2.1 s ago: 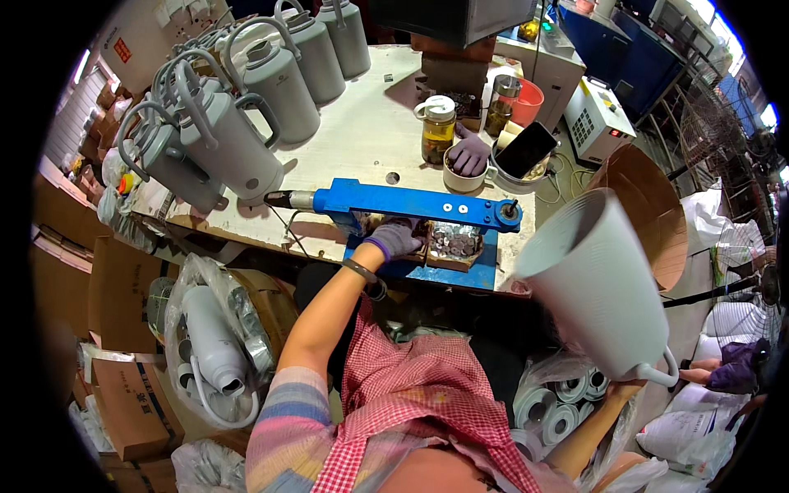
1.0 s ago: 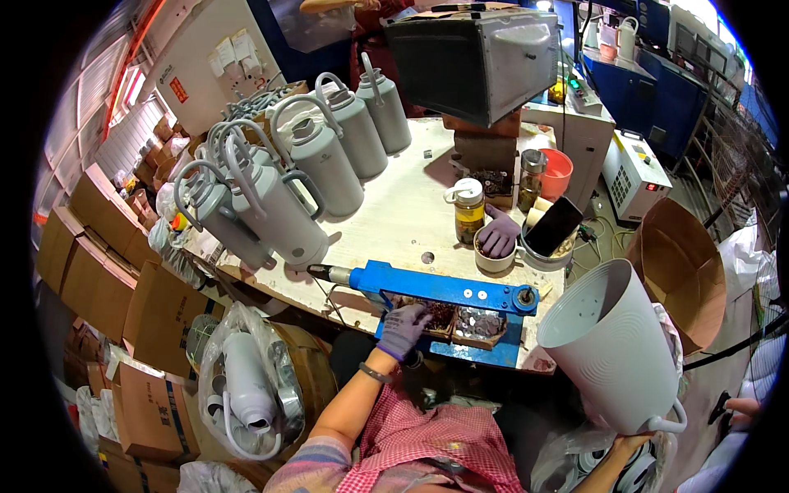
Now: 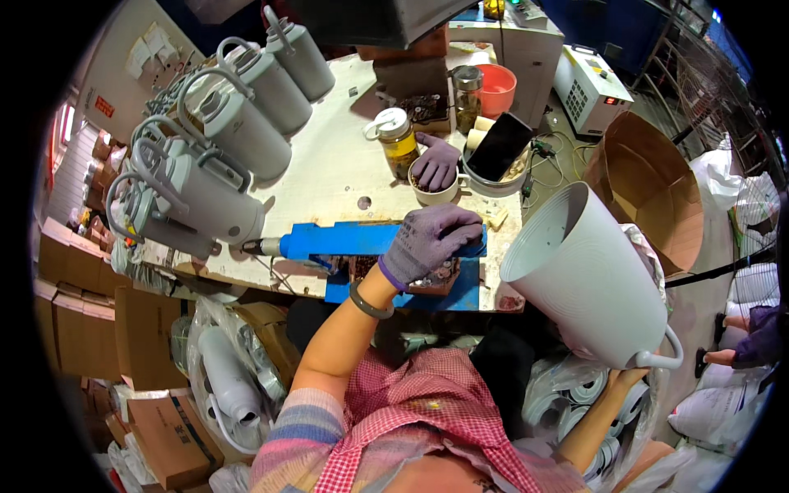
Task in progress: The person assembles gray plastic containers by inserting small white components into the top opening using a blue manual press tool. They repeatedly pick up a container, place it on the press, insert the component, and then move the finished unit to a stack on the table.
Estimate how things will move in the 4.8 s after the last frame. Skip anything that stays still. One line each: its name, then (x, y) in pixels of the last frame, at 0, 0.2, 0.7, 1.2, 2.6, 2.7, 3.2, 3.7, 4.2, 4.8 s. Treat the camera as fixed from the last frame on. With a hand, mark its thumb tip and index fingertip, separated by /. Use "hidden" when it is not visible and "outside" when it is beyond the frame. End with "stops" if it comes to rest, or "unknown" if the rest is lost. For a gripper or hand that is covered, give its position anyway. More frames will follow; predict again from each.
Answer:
gray plastic thermos shell: (589, 277) (592, 274) (594, 285) (577, 295) (415, 247) (414, 245) (408, 253) (396, 258) (398, 244) (411, 240)
dark gray curved handle: hidden hidden hidden hidden hidden hidden hidden hidden (640, 320) (653, 277)
small white washer: hidden hidden (402, 240) (476, 218) hidden hidden hidden hidden hidden hidden
left hand: (476, 234)/(475, 222) (480, 234)/(477, 222) (399, 259)/(401, 237) (468, 238)/(470, 217) (340, 288)/(337, 286) (340, 285)/(331, 273) (314, 280)/(307, 266) (303, 275)/(302, 258) (308, 265)/(304, 249) (333, 260)/(332, 247)
right hand: (656, 349)/(651, 332) (660, 345)/(655, 328) (661, 361)/(655, 344) (657, 350)/(652, 329) (534, 261)/(535, 230) (533, 260)/(535, 231) (536, 277)/(532, 237) (616, 278)/(618, 278) (636, 326)/(641, 324) (638, 318)/(652, 291)

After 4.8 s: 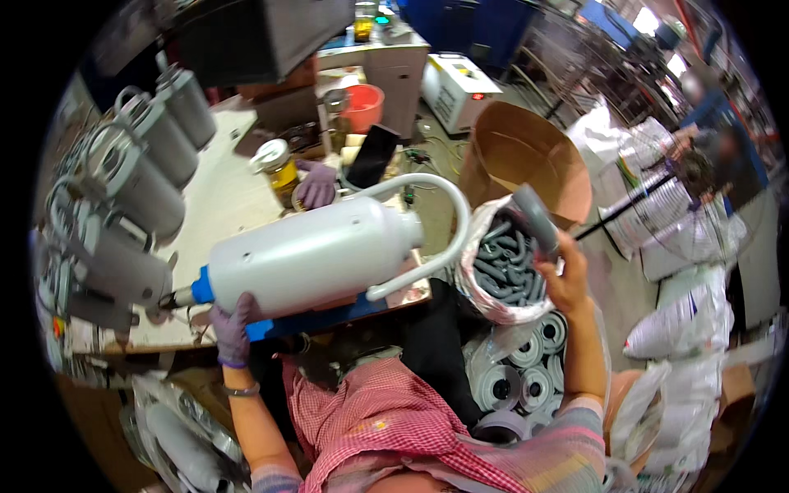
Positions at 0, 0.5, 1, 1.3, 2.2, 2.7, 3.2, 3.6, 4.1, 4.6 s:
gray plastic thermos shell: (308, 259) (303, 259) (288, 256) (286, 256) (362, 251) (448, 259) stops
dark gray curved handle: (538, 219) (283, 165) (285, 192) (285, 194) (363, 173) (501, 209) (504, 224) (505, 230) (502, 238) (492, 238)
left hand: (243, 293)/(239, 283) (256, 288)/(252, 280) (261, 293)/(257, 283) (263, 296)/(259, 285) (287, 295)/(280, 282) (297, 289)/(291, 274) (299, 295)/(287, 287) (283, 292)/(277, 293) (348, 234)/(350, 221) (349, 249)/(343, 242)
right hand: (537, 258)/(541, 232) (295, 168)/(306, 184) (289, 194)/(310, 206) (290, 196)/(308, 206) (343, 184)/(365, 173) (494, 208)/(497, 210) (499, 232)/(500, 223) (499, 239)/(502, 228) (495, 248)/(499, 237) (486, 251)/(491, 235)

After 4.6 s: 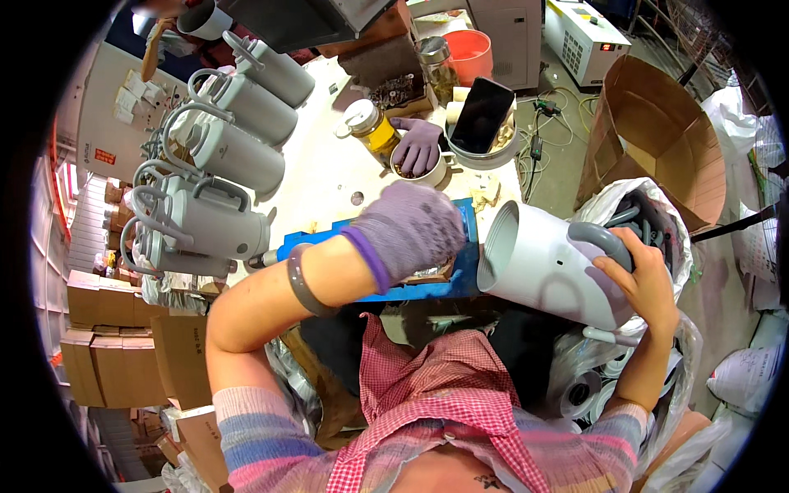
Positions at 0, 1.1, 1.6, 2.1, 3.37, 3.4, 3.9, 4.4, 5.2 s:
gray plastic thermos shell: (552, 265) (565, 263) (561, 263) (511, 211) (517, 225) (518, 225) (521, 225) (567, 232) (474, 349)
dark gray curved handle: (609, 245) (629, 242) (623, 244) (528, 151) (547, 201) (547, 201) (551, 200) (591, 175) (485, 268)
left hand: (435, 236)/(431, 226) (373, 238)/(368, 227) (447, 224)/(447, 199) (390, 233)/(403, 215) (433, 252)/(434, 223) (433, 251)/(435, 224) (432, 230)/(453, 233) (413, 307)/(414, 247) (385, 351)/(387, 321)
right hand: (599, 262)/(609, 239) (605, 262)/(613, 245) (606, 257)/(614, 247) (481, 168)/(517, 158) (460, 209)/(510, 195) (461, 209)/(512, 195) (459, 207)/(512, 194) (568, 191)/(584, 186) (593, 373)/(600, 371)

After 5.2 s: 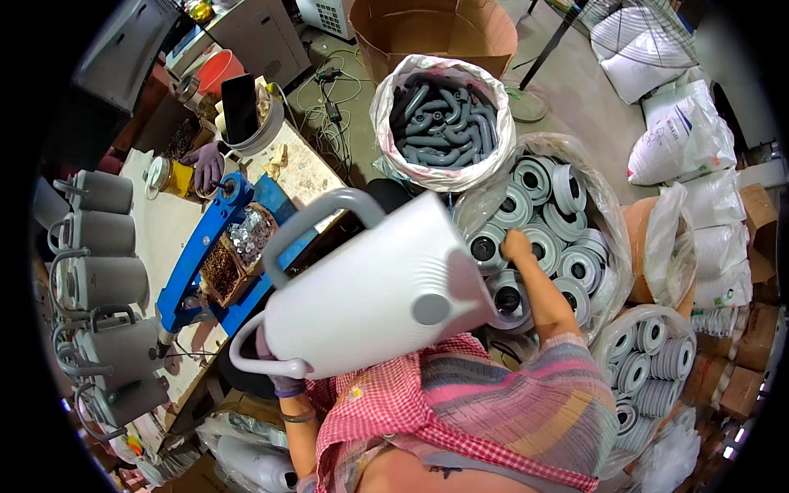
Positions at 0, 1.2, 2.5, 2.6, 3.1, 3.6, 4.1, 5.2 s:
gray plastic thermos shell: (370, 293) (334, 348) (149, 412) (147, 414) (147, 395) (141, 396) stops
gray plastic thermos shell: (101, 281) (101, 281) (101, 281) (101, 281) (101, 281) (109, 278) (104, 227) hidden
dark gray curved handle: (311, 216) (249, 324) (124, 393) (122, 391) (137, 358) (136, 352) (128, 377) (128, 377)
round gray base cap: (486, 249) (291, 341) hidden hidden hidden hidden hidden hidden
left hand: (281, 341)/(270, 318) (254, 423)/(258, 407) (116, 433)/(109, 443) (130, 446)/(128, 460) (175, 398)/(165, 416) (165, 397)/(160, 411) (151, 409)/(145, 394) (242, 261)/(238, 253)
right hand: (505, 240)/(510, 234) (330, 370)/(299, 369) (158, 367)/(133, 343) (142, 351)/(122, 318) (150, 354)/(129, 311) (71, 304)/(67, 286) (70, 214)/(59, 170) unknown

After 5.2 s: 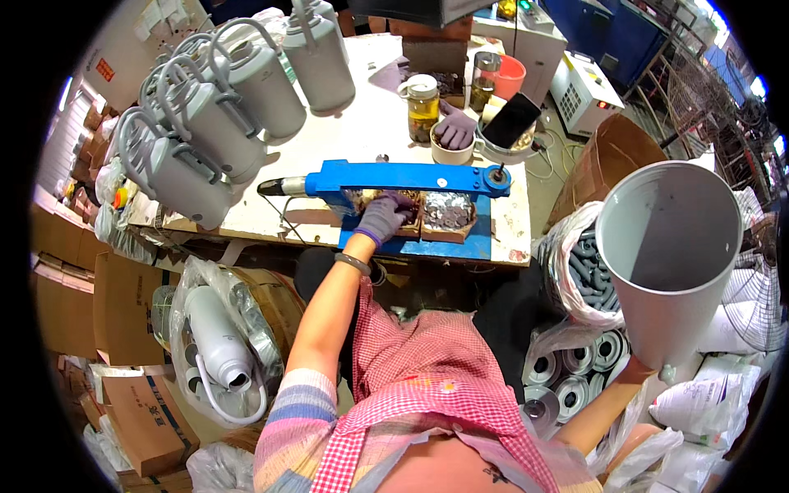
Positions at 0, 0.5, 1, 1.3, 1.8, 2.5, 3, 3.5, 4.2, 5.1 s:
gray plastic thermos shell: hidden hidden hidden hidden hidden hidden hidden hidden (578, 260) (438, 200)
left hand: (408, 212)/(409, 203) (397, 221)/(392, 219) (490, 172)/(489, 163) (496, 175)/(493, 168) (463, 216)/(465, 191) (440, 205)/(443, 193) (408, 193)/(411, 171) (485, 179)/(487, 165) (491, 186)/(502, 160) (349, 197)/(358, 208)

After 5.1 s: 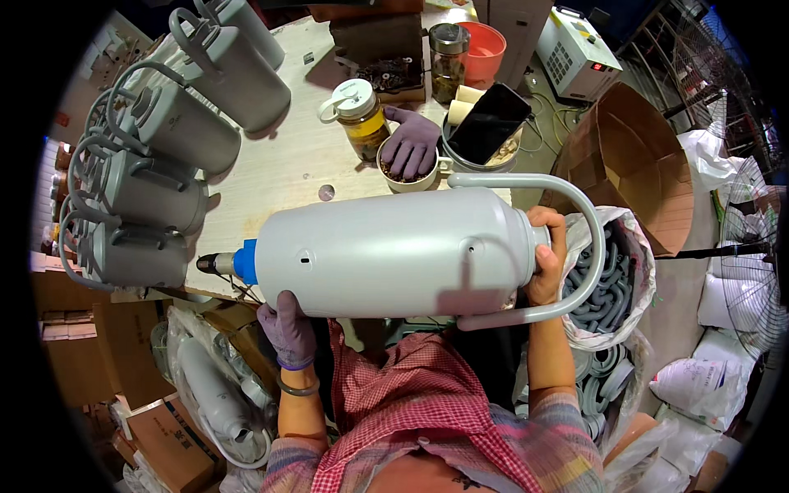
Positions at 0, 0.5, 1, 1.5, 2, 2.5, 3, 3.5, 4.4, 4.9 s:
gray plastic thermos shell: (394, 253) (383, 256) (363, 254) (357, 237) (386, 245) (386, 255) (353, 269) (348, 268) (533, 275) (557, 286)
dark gray curved handle: hidden hidden (618, 246) (637, 311) (624, 318) (376, 145) (351, 205) (353, 204) (594, 214) (641, 253)
left hand: (280, 291)/(298, 288) (269, 300)/(270, 278) (255, 296)/(264, 280) (256, 285)/(260, 268) (287, 277)/(287, 267) (303, 275)/(303, 261) (312, 286)/(310, 273) (312, 288)/(307, 275) (368, 275)/(362, 256) (357, 286)/(356, 271)
right hand: (540, 249)/(531, 222) (597, 249)/(596, 243) (607, 246)/(610, 246) (628, 318)/(644, 306) (628, 307)/(638, 293) (423, 174)/(401, 142) (371, 219)/(367, 183) (382, 225)/(376, 187) (580, 219)/(583, 185) (634, 262)/(632, 243)

